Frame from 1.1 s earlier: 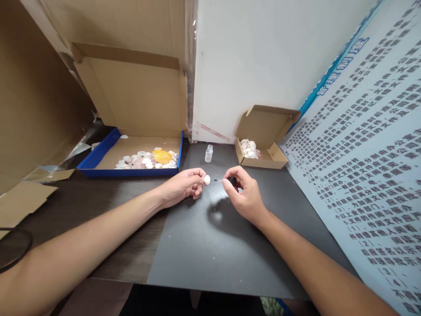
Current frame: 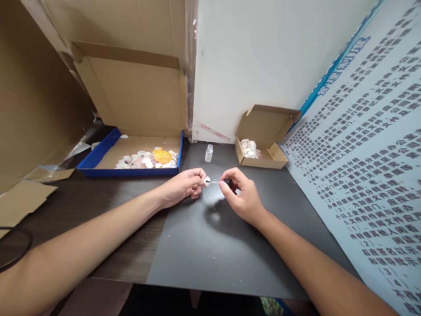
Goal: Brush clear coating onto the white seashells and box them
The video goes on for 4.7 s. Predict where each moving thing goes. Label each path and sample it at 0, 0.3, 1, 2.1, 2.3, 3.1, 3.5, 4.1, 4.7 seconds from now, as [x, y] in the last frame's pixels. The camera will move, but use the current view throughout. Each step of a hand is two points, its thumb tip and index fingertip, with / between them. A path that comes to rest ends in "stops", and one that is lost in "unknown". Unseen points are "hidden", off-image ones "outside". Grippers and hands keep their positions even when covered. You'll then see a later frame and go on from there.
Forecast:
small white seashell: [207, 182] [206, 182] [206, 183] [205, 180] [205, 179] [204, 174] [204, 173] [206, 175] [207, 178]
small brush with black cap handle: [222, 183] [222, 183] [224, 181] [220, 179] [220, 179] [219, 176] [219, 176] [223, 173] [222, 177]
left hand: [207, 183]/[204, 182] [206, 184]/[204, 182] [206, 183]/[204, 182] [207, 177]/[204, 180] [207, 176]/[204, 177] [206, 172]/[204, 173] [206, 171]/[203, 171] [207, 173]/[204, 175] [208, 175]/[203, 177]
right hand: [222, 183]/[224, 183] [222, 183]/[224, 184] [223, 181]/[224, 181] [220, 181]/[220, 182] [220, 182]/[219, 184] [218, 181]/[215, 177] [220, 180]/[215, 177] [225, 177]/[224, 177] [224, 176]/[226, 181]

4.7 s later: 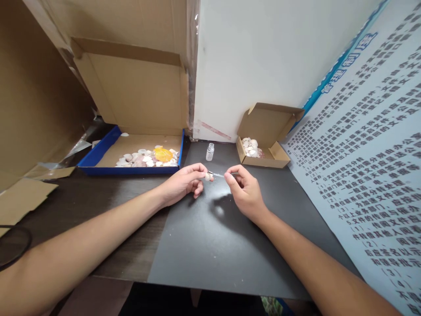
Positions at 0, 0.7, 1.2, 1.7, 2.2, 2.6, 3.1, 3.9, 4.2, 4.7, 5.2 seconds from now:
small brush with black cap handle: [224, 176] [221, 169] stops
right hand: [225, 175]/[227, 180] [225, 162]/[225, 170] [222, 169]/[222, 172] [222, 168]/[219, 168] [222, 167]/[219, 171] [218, 168]/[218, 173] [223, 168]/[217, 169] [223, 169]/[219, 168] [221, 172]/[216, 171] [225, 169]/[221, 169] [224, 169]/[221, 170]

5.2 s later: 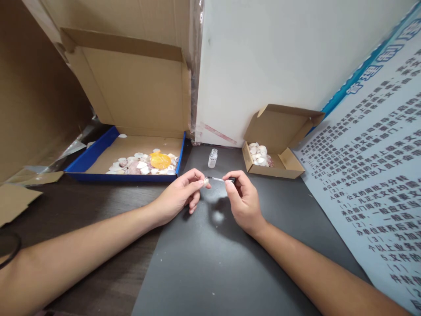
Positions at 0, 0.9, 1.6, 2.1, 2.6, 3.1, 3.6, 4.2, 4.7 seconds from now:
small brush with black cap handle: [224, 180] [223, 179] [221, 184] [222, 182] [220, 187] [220, 183] [217, 189] [217, 190] [220, 185]
left hand: [207, 180]/[203, 184] [206, 180]/[200, 182] [206, 180]/[201, 183] [205, 181]/[201, 183] [206, 182]/[200, 183] [205, 182]/[200, 182] [205, 182]/[200, 182] [203, 181]/[205, 176] [204, 179]/[205, 176]
right hand: [228, 182]/[224, 182] [227, 182]/[222, 182] [225, 184]/[219, 185] [225, 185]/[219, 185] [220, 191]/[215, 189] [219, 190]/[213, 187] [219, 191]/[214, 190] [218, 193]/[212, 191] [220, 190]/[215, 190]

